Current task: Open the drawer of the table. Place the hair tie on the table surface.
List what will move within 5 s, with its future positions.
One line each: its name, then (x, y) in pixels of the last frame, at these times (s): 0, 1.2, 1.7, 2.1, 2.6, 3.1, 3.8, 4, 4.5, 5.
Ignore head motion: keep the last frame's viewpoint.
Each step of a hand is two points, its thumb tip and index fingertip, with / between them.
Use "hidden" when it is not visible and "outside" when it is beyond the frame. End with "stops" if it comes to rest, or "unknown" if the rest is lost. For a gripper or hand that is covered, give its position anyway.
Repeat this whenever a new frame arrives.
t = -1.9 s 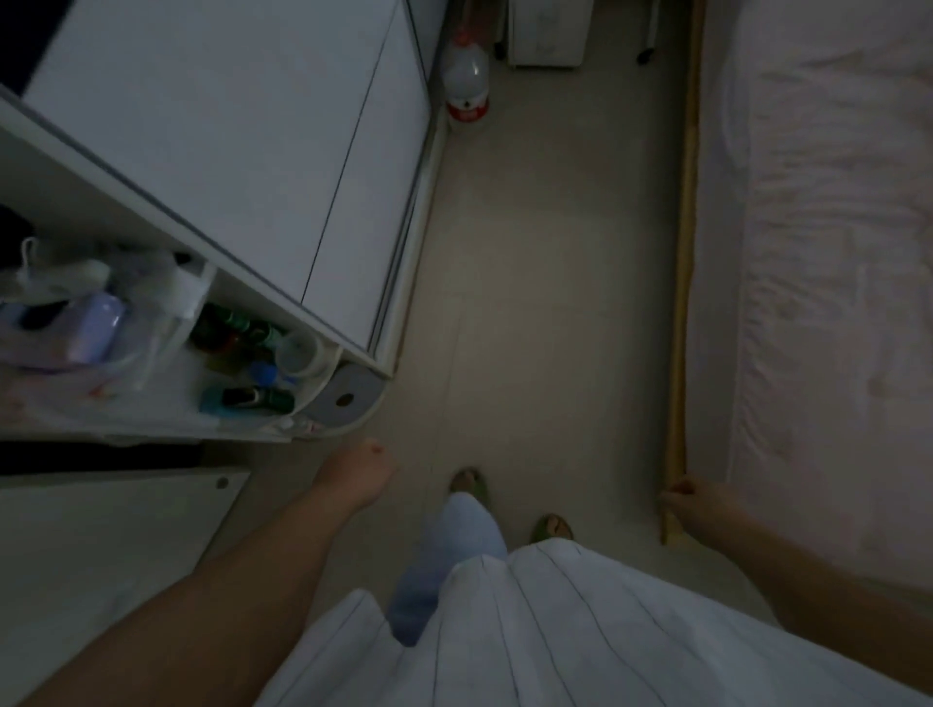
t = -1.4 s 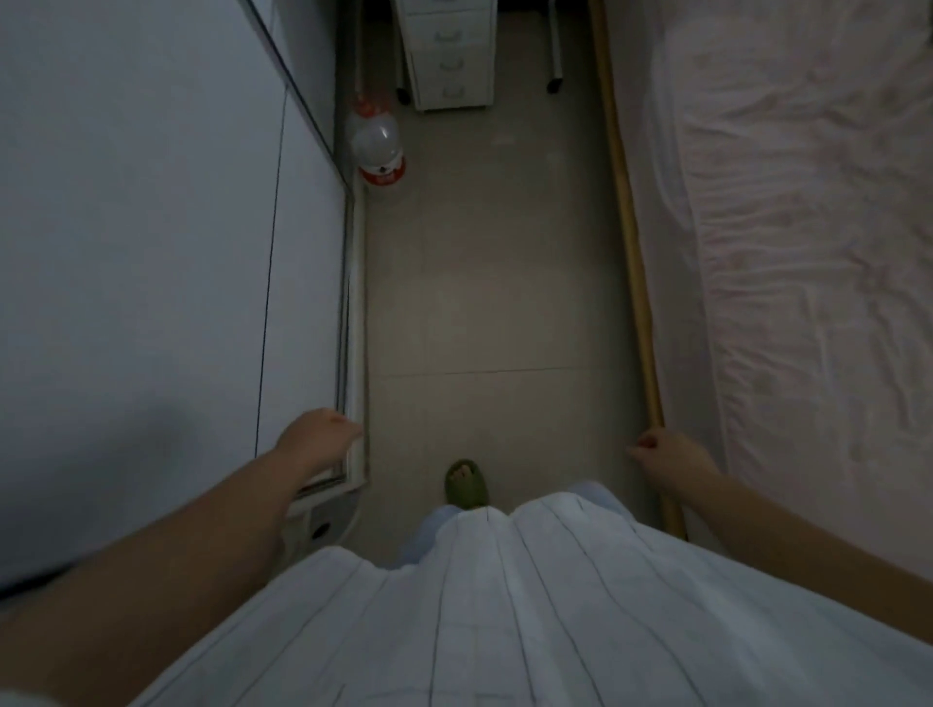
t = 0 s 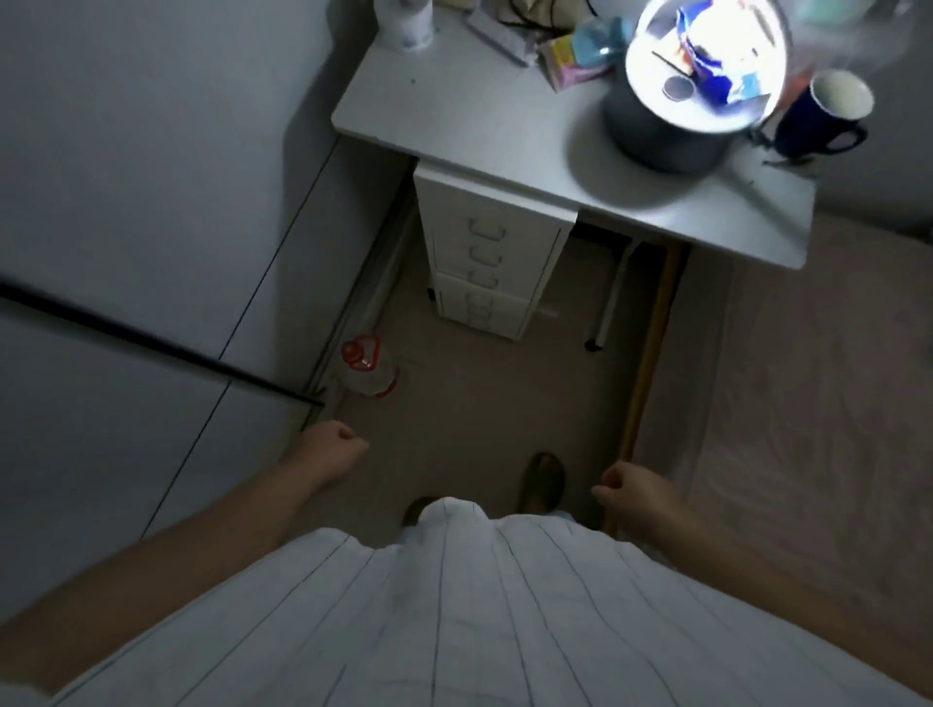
white drawer: (488, 223) (488, 223) (488, 223) (488, 219) (484, 231) (474, 259) (471, 268) stops
left hand: (367, 441)/(358, 438) (455, 264)/(454, 284) (476, 223)/(478, 246) (468, 211)/(483, 213) (458, 211)/(470, 246) (436, 282)/(452, 292) (425, 302)/(443, 311) (423, 308)/(438, 320) stops
right hand: (592, 489)/(595, 493) (533, 158)/(523, 147) (531, 173)/(515, 156) (530, 179)/(516, 158) (530, 178)/(516, 157) (531, 175)/(517, 155) (517, 182)/(504, 166) (484, 194)/(471, 181) (441, 261)/(449, 270) (443, 276)/(445, 280)

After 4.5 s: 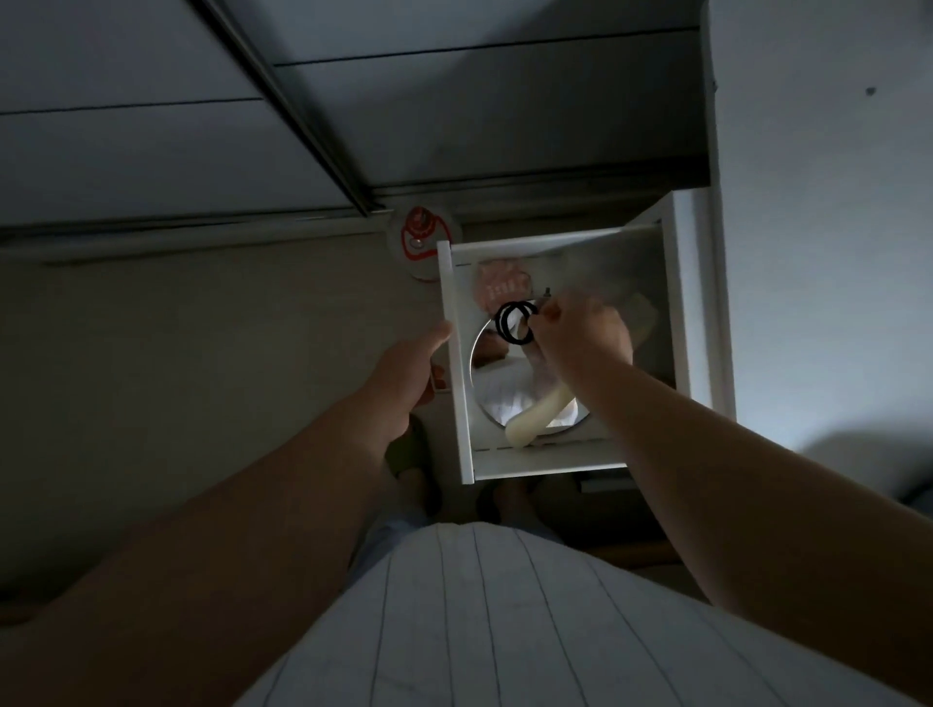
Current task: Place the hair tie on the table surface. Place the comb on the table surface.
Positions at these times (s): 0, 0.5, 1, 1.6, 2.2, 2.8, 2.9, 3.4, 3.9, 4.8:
white drawer: (554, 354) (553, 354) (561, 359) (576, 363) (584, 361) (575, 367) (571, 367) (557, 367) (546, 363) (568, 373)
black hair ties: (516, 322) (519, 327) (623, 265) (751, 218) (784, 131) stops
cream plastic comb: (561, 394) (561, 394) (561, 394) (561, 394) (561, 394) (561, 394) (561, 394) (582, 381) (572, 377) (838, 278)
left hand: (450, 322)/(452, 346) (448, 320)/(456, 351) (451, 329)/(450, 336) (488, 347)/(448, 290) (492, 349)/(456, 290) (480, 361)/(453, 293) (470, 371)/(453, 293) (462, 385)/(445, 290) (462, 385)/(445, 292) (449, 378)/(449, 287)
right hand: (547, 309)/(544, 326) (534, 316)/(535, 318) (652, 260)/(644, 271) (758, 257)/(793, 208) (718, 210)/(776, 142) (724, 257)/(751, 213) (698, 309)/(710, 276) (557, 388)/(571, 396) (538, 385)/(562, 395) (773, 293)/(785, 303)

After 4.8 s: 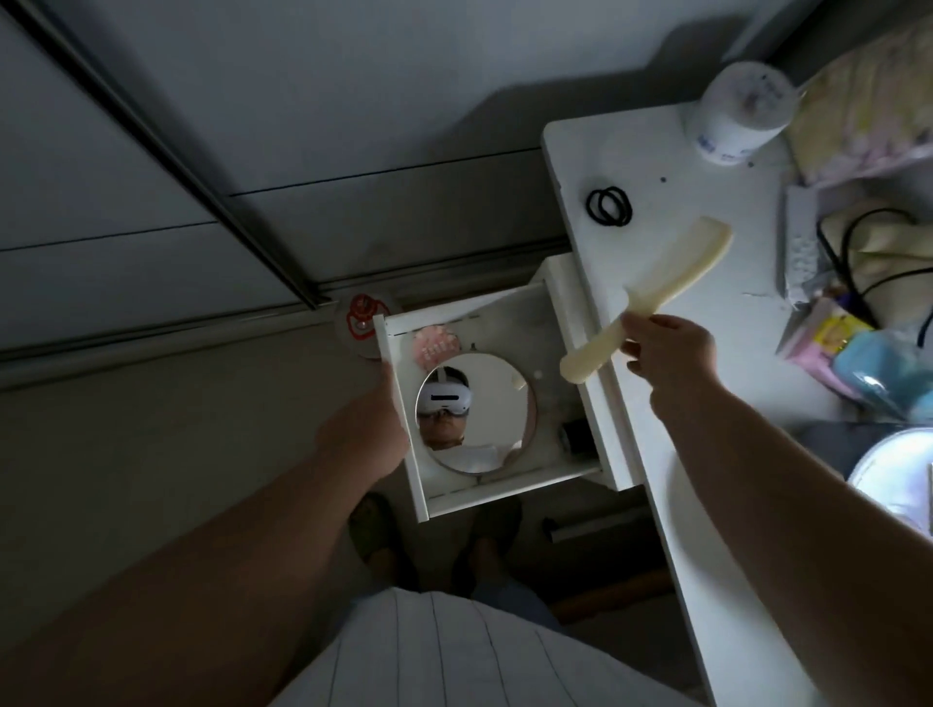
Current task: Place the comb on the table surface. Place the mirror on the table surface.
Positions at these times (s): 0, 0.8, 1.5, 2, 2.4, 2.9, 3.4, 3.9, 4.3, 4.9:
cream plastic comb: (649, 299) (653, 262) (658, 245) stops
round metal-rimmed mirror: (475, 413) (475, 413) (475, 413) (475, 413) (475, 413) (479, 411) (484, 407) (499, 378) (656, 347) (699, 349)
left hand: (393, 423)/(385, 348) (395, 425)/(381, 348) (401, 427)/(381, 351) (404, 426)/(382, 349) (414, 423)/(388, 354) (459, 392)/(446, 358) (453, 383)/(437, 378) (450, 368)/(466, 335) (600, 312)/(596, 306) (637, 340)/(656, 343)
right hand: (619, 317)/(626, 322) (630, 281)/(643, 291) (618, 262)/(651, 227) (619, 256)/(650, 226) (584, 342)/(590, 322) (510, 429)/(510, 423) (510, 427)/(508, 418) (547, 422)/(532, 379) (719, 373)/(725, 370) (778, 362)/(786, 344)

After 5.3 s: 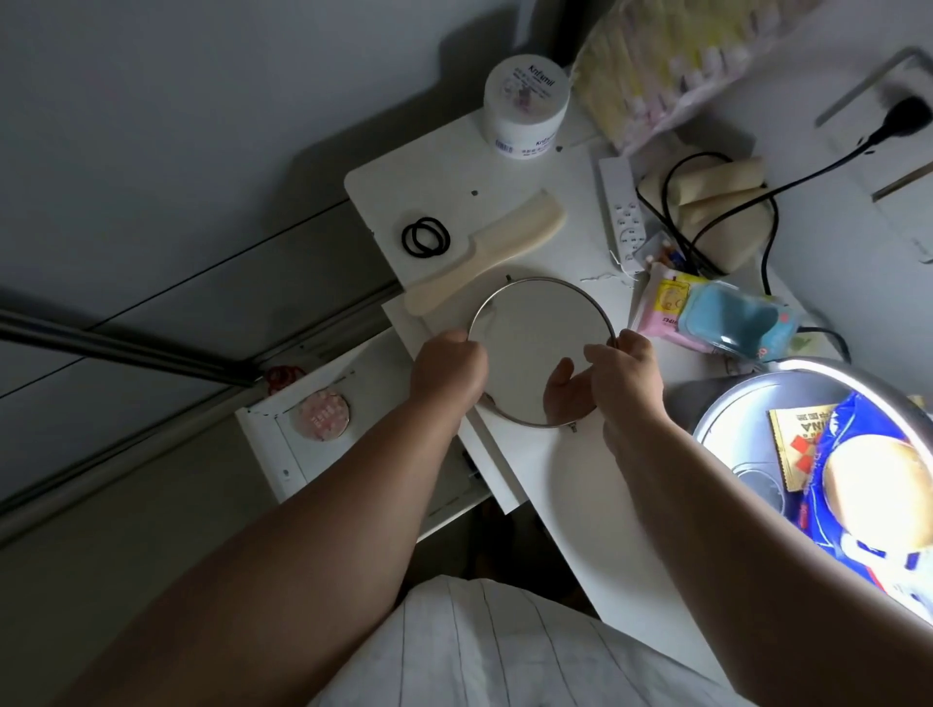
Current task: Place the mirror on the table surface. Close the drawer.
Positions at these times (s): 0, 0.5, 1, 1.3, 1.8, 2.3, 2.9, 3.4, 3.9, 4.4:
white drawer: (362, 442) (362, 442) (362, 442) (362, 442) (373, 448) (371, 453) (416, 426) (443, 415) stops
left hand: (465, 363)/(483, 366) (461, 367)/(486, 356) (347, 417)/(359, 409) (230, 461)/(246, 466) (248, 457)/(263, 464) (256, 460)/(274, 461) (365, 395)/(369, 399) (407, 354)/(423, 375) (415, 347)/(421, 372) (415, 350)/(414, 364)
right hand: (598, 352)/(604, 333) (599, 349)/(618, 328) (539, 425)/(554, 396) (392, 561)/(382, 558) (326, 591)/(317, 588) (328, 583)/(334, 571) (440, 516)/(432, 505) (490, 493)/(502, 482) (491, 486)/(502, 473) (505, 487)/(496, 491)

